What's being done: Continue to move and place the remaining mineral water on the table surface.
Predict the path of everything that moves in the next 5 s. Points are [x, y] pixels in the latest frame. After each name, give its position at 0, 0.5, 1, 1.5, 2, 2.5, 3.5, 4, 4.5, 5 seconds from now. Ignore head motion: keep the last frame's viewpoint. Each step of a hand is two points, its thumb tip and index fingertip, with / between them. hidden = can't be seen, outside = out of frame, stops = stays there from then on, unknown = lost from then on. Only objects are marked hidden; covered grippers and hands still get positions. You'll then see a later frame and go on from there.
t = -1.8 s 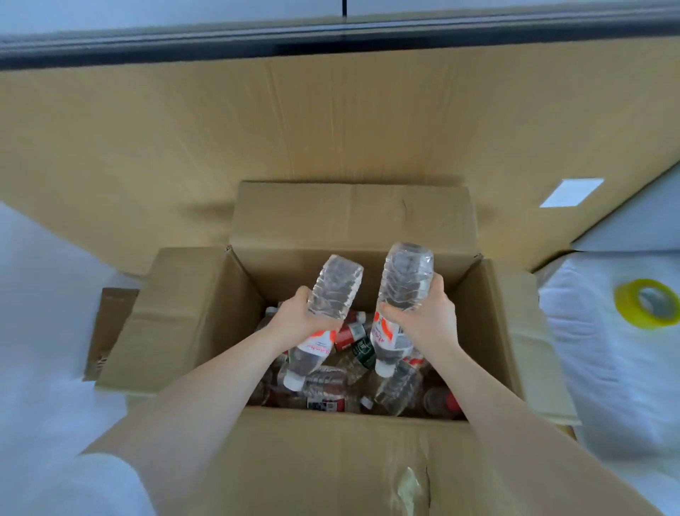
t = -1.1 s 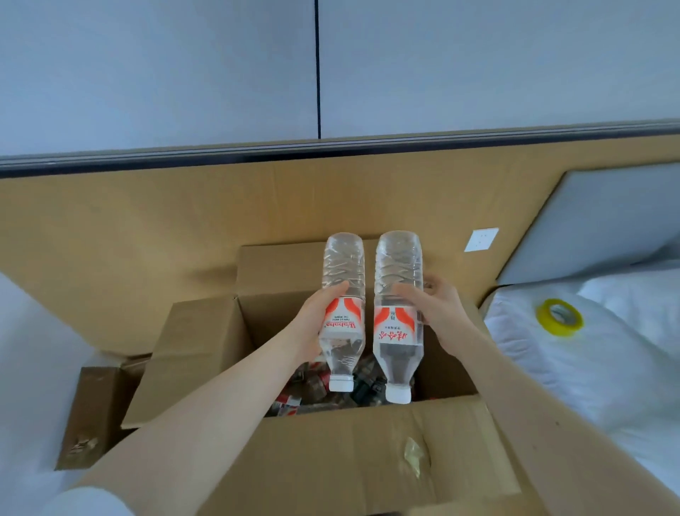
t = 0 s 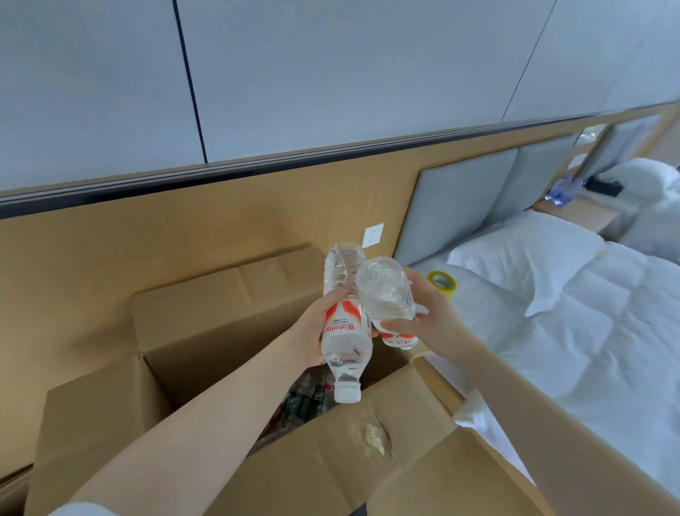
clear water bottle with red-and-white label: [345, 319] [508, 339] outside outside outside hidden hidden hidden hidden hidden
clear water bottle with red-and-white label: [389, 301] [559, 330] outside outside hidden hidden hidden hidden hidden hidden
left hand: [360, 286]/[366, 299] [542, 321]/[532, 331] outside outside outside unknown
right hand: [379, 323]/[388, 273] [583, 317]/[559, 303] outside outside unknown

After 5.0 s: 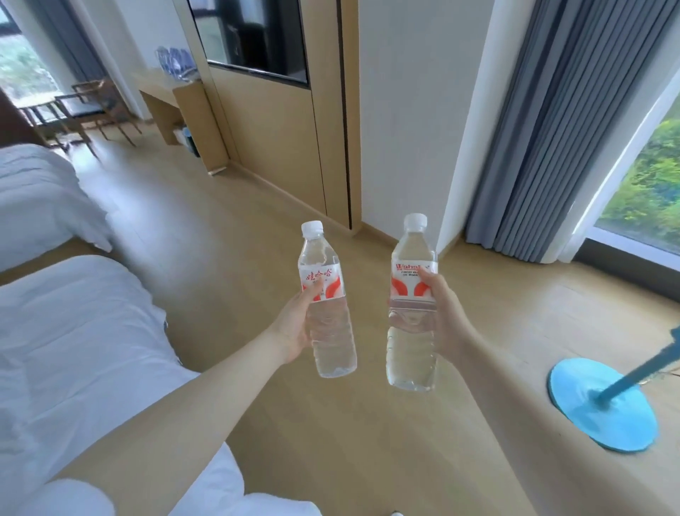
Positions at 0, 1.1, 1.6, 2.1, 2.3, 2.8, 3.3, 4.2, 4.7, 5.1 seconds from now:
clear water bottle with red-and-white label: [326, 303] [210, 234] [177, 219] [174, 174] [172, 168] [145, 161] [112, 148] [120, 118] [105, 119] [92, 111]
clear water bottle with red-and-white label: [412, 306] [261, 206] [221, 185] [204, 159] [199, 153] [171, 146] [136, 132] [143, 111] [125, 107] [116, 101]
left hand: [328, 276]/[342, 296] [201, 213]/[222, 231] [166, 203]/[186, 214] [167, 160]/[182, 172] [165, 154]/[183, 163] [136, 144]/[157, 161] [103, 131]/[119, 148] [114, 100]/[127, 122] [99, 109]/[114, 119] [87, 98]/[100, 112]
right hand: [413, 274]/[398, 283] [251, 181]/[257, 199] [212, 166]/[216, 182] [194, 137]/[199, 160] [189, 131]/[194, 155] [163, 132]/[165, 143] [126, 120]/[129, 130] [134, 100]/[138, 110] [116, 96]/[123, 107] [108, 91]/[113, 101]

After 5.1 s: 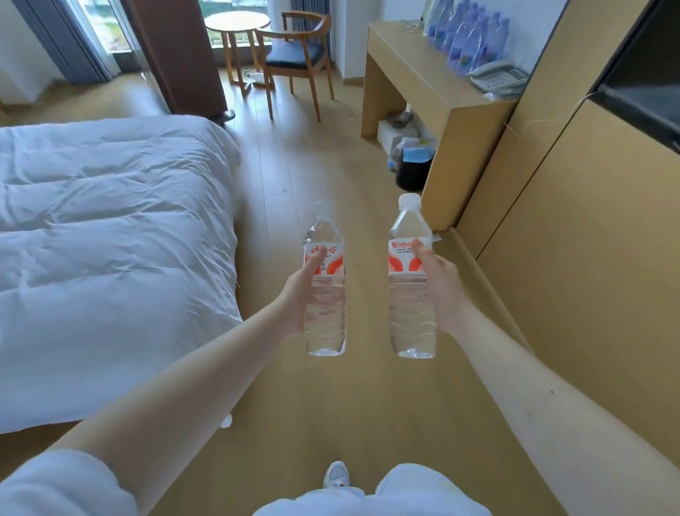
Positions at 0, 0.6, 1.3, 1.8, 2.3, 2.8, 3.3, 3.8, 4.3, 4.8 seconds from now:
clear water bottle with red-and-white label: [325, 284] [321, 208] [340, 137] [344, 97] [330, 67] [330, 49] [345, 28] [364, 21] [373, 15] [404, 8]
clear water bottle with red-and-white label: [412, 280] [382, 193] [391, 125] [384, 89] [362, 59] [356, 44] [370, 26] [385, 21] [386, 10] [416, 4]
left hand: [331, 249]/[341, 275] [323, 177]/[331, 206] [346, 107]/[345, 145] [348, 75]/[355, 105] [330, 44]/[342, 76] [333, 29]/[340, 55] [351, 7]/[351, 39] [368, 3]/[371, 31] [378, 4]/[379, 21] outside/[409, 15]
right hand: [408, 242]/[399, 260] [378, 165]/[373, 181] [388, 105]/[385, 115] [384, 72]/[380, 80] [362, 43]/[361, 52] [356, 29]/[354, 36] [370, 12]/[367, 20] [388, 9]/[387, 20] [392, 2]/[389, 9] outside/[421, 1]

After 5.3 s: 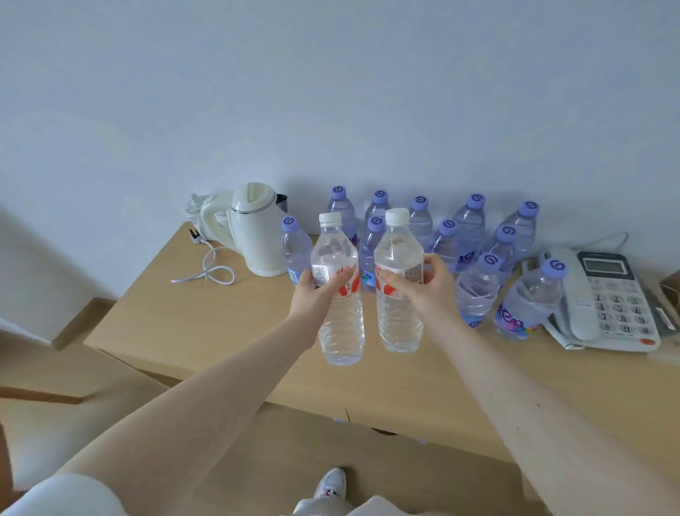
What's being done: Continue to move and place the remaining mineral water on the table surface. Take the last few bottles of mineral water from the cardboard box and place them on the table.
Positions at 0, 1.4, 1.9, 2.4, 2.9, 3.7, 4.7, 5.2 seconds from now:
clear water bottle with red-and-white label: [338, 291] [354, 278] [353, 279] [353, 279] hidden hidden hidden hidden
left hand: [354, 270]/[339, 275] [362, 296]/[354, 273] [345, 335]/[337, 315] outside/[517, 480] outside outside unknown
right hand: [380, 272]/[404, 261] [385, 294]/[416, 279] [395, 324]/[427, 321] outside outside unknown

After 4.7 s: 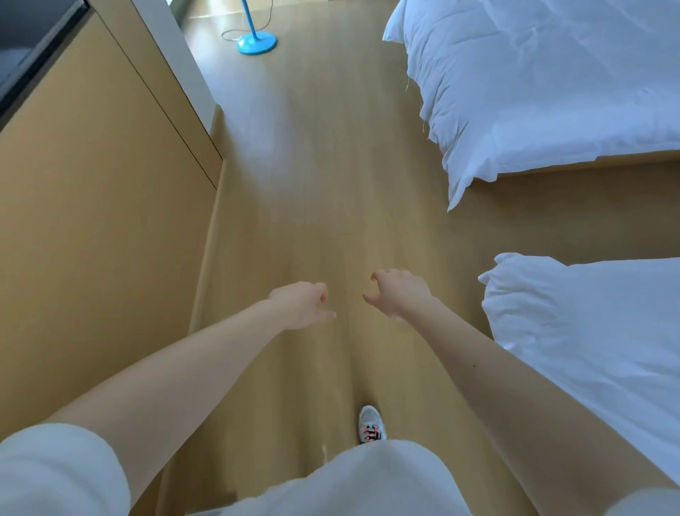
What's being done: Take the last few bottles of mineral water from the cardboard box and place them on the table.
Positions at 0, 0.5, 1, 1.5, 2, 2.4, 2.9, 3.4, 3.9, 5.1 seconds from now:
left hand: [335, 310]/[322, 297] [346, 241]/[333, 236] [321, 154]/[315, 155] [319, 111]/[313, 113] [333, 51]/[327, 53] [337, 32]/[333, 32] outside outside outside outside
right hand: [363, 290]/[377, 277] [368, 227]/[378, 218] [341, 139]/[353, 134] [336, 97]/[346, 95] [348, 39]/[356, 42] [350, 19]/[358, 26] outside outside outside outside

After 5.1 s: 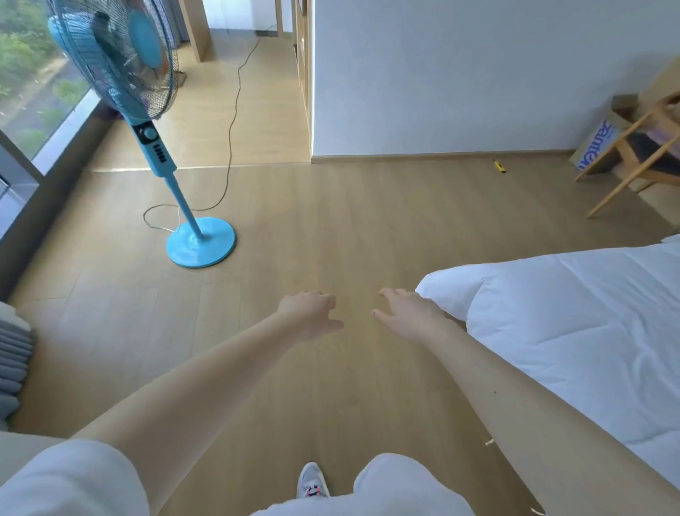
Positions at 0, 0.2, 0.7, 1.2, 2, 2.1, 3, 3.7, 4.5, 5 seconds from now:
left hand: [342, 318]/[333, 300] [341, 294]/[334, 277] [348, 217]/[341, 210] [407, 167]/[402, 163] [433, 119]/[433, 118] [437, 116]/[438, 117] [518, 108]/[518, 110] [566, 95]/[568, 98] [590, 85]/[591, 89] [624, 85]/[622, 88]
right hand: [374, 307]/[381, 290] [368, 282]/[375, 271] [370, 209]/[375, 206] [424, 157]/[428, 160] [452, 119]/[460, 126] [457, 118]/[465, 126] [542, 104]/[548, 113] [580, 97]/[587, 105] [608, 88]/[613, 95] [643, 87]/[647, 95]

